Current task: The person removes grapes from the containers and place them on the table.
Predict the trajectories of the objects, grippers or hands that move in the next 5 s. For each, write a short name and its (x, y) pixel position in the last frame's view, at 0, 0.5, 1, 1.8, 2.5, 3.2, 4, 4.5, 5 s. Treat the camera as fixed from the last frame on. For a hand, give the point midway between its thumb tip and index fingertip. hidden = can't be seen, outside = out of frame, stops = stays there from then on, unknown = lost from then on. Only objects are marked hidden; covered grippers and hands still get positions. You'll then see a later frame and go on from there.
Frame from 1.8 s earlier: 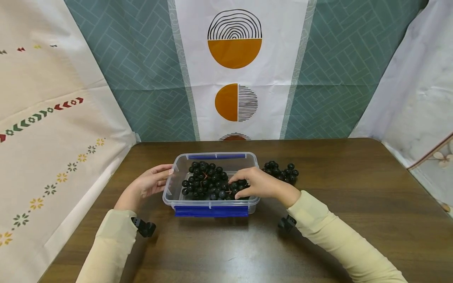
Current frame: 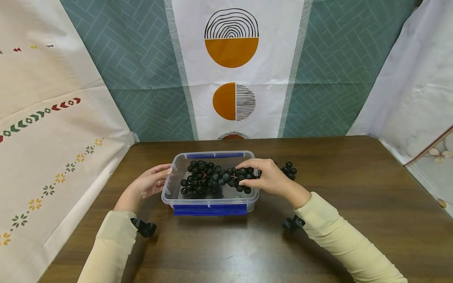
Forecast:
elongated bunch of dark grapes: (236, 178) (243, 174) (251, 170) (265, 165) (280, 160) (303, 155) (321, 156) (327, 157) (328, 164)
right hand: (237, 177) (243, 174) (251, 169) (268, 164) (285, 160) (307, 153) (325, 154) (331, 154) (330, 162)

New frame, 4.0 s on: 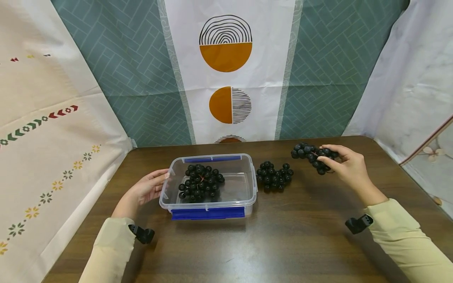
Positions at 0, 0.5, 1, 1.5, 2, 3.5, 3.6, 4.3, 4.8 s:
elongated bunch of dark grapes: (315, 156) (321, 156) (323, 163) (321, 168) (318, 172) (311, 183) stops
right hand: (320, 154) (326, 155) (325, 162) (322, 168) (319, 172) (312, 167) (310, 166) (284, 167) (267, 168)

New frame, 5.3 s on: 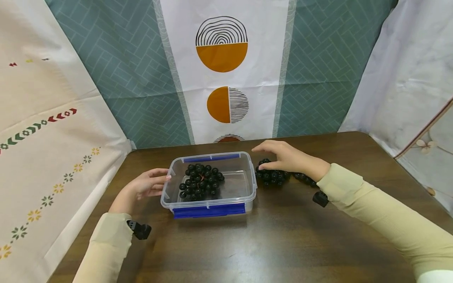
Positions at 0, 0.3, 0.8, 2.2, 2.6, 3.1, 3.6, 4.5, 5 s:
right hand: (254, 160) (249, 156) (236, 149) (200, 136) (190, 142) (184, 152) (186, 159) (187, 169) (188, 171)

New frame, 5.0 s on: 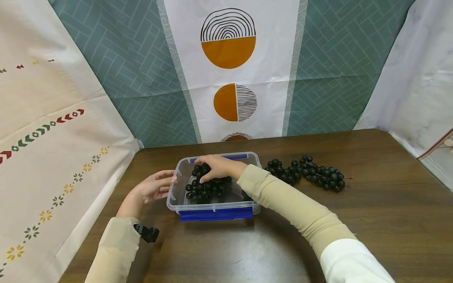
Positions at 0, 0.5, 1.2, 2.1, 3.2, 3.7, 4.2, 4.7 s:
large wide bunch of dark grapes: (208, 183) (208, 183) (207, 184) (207, 185) (210, 184) (210, 179) (210, 176) (210, 173)
right hand: (194, 172) (196, 173) (194, 175) (194, 178) (198, 175) (197, 171) (196, 166) (196, 163)

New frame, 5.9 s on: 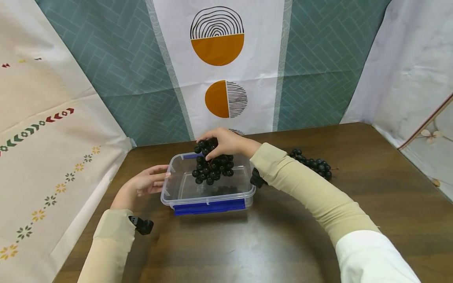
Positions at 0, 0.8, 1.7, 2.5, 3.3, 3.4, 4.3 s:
large wide bunch of dark grapes: (212, 162) (224, 157) (238, 151) (251, 150) (262, 155) (265, 155) (277, 165)
right hand: (199, 151) (212, 144) (227, 137) (239, 134) (251, 137) (253, 138) (271, 152)

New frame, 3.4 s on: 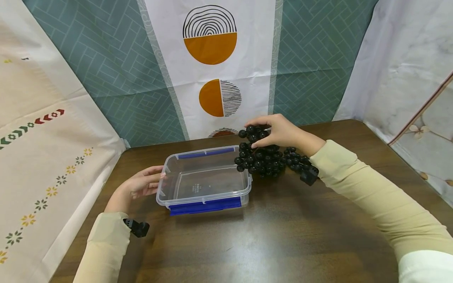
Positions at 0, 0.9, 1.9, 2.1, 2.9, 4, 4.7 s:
large wide bunch of dark grapes: (259, 153) (271, 162) (282, 177) (280, 179) (285, 186) (288, 186) (289, 185)
right hand: (247, 136) (265, 149) (274, 164) (274, 166) (281, 172) (288, 171) (292, 170)

